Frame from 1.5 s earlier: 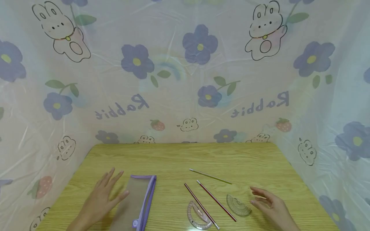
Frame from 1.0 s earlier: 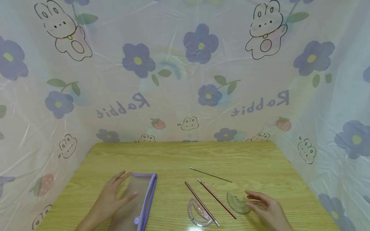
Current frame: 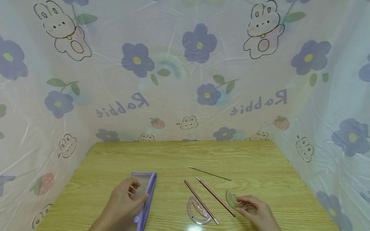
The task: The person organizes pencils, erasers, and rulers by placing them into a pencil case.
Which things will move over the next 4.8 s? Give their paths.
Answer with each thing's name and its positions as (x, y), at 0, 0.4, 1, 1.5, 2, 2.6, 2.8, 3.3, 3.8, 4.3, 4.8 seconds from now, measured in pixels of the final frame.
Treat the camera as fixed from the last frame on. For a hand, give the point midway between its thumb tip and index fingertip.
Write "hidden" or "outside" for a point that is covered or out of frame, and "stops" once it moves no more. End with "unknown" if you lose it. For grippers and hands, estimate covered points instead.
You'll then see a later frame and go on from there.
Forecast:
left hand: (145, 194) (146, 195) (147, 198) stops
right hand: (239, 206) (235, 209) (232, 210) (230, 211) (230, 213) stops

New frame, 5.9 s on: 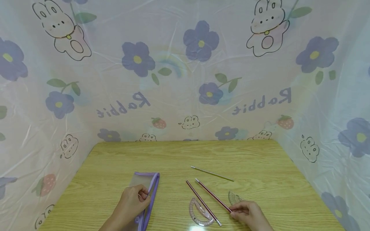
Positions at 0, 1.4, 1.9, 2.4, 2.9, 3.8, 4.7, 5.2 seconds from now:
red striped pencil: (214, 196) (198, 193) (191, 191) (188, 190) (184, 188) (175, 186) (167, 187) (161, 187)
right hand: (232, 215) (217, 209) (210, 207) (206, 204) (202, 203) (191, 200) (182, 200) (175, 198)

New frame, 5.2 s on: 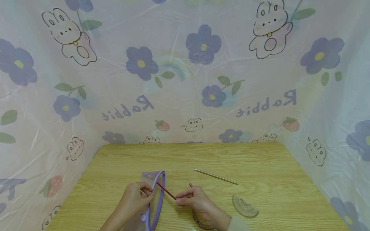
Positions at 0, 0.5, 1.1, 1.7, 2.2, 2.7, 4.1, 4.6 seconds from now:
red striped pencil: (164, 189) (161, 189) (159, 189) (156, 192) (155, 195) (155, 197) hidden hidden
right hand: (178, 201) (172, 200) (167, 198) (163, 200) (160, 203) (158, 203) (157, 199) (162, 197)

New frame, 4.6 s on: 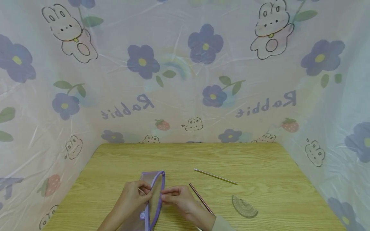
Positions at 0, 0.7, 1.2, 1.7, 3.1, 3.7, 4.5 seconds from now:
right hand: (162, 197) (172, 193) (179, 191) (187, 191) (206, 192) (214, 196) (217, 208)

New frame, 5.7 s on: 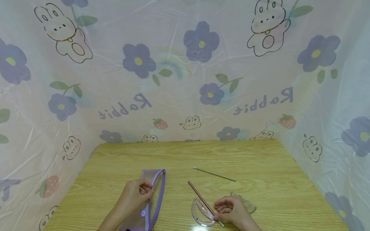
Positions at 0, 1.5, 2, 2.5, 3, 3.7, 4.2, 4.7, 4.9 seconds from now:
red striped pencil: (205, 203) (208, 201) (208, 200) (209, 199) (210, 198) stops

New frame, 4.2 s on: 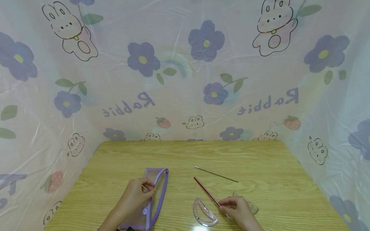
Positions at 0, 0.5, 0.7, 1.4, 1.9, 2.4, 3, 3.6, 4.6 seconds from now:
red striped pencil: (212, 198) (212, 197) (211, 196) (210, 194) (207, 193) (202, 191) (196, 191) (188, 189) (184, 188)
right hand: (221, 209) (221, 208) (221, 207) (220, 204) (217, 203) (212, 202) (207, 200) (198, 199) (194, 198)

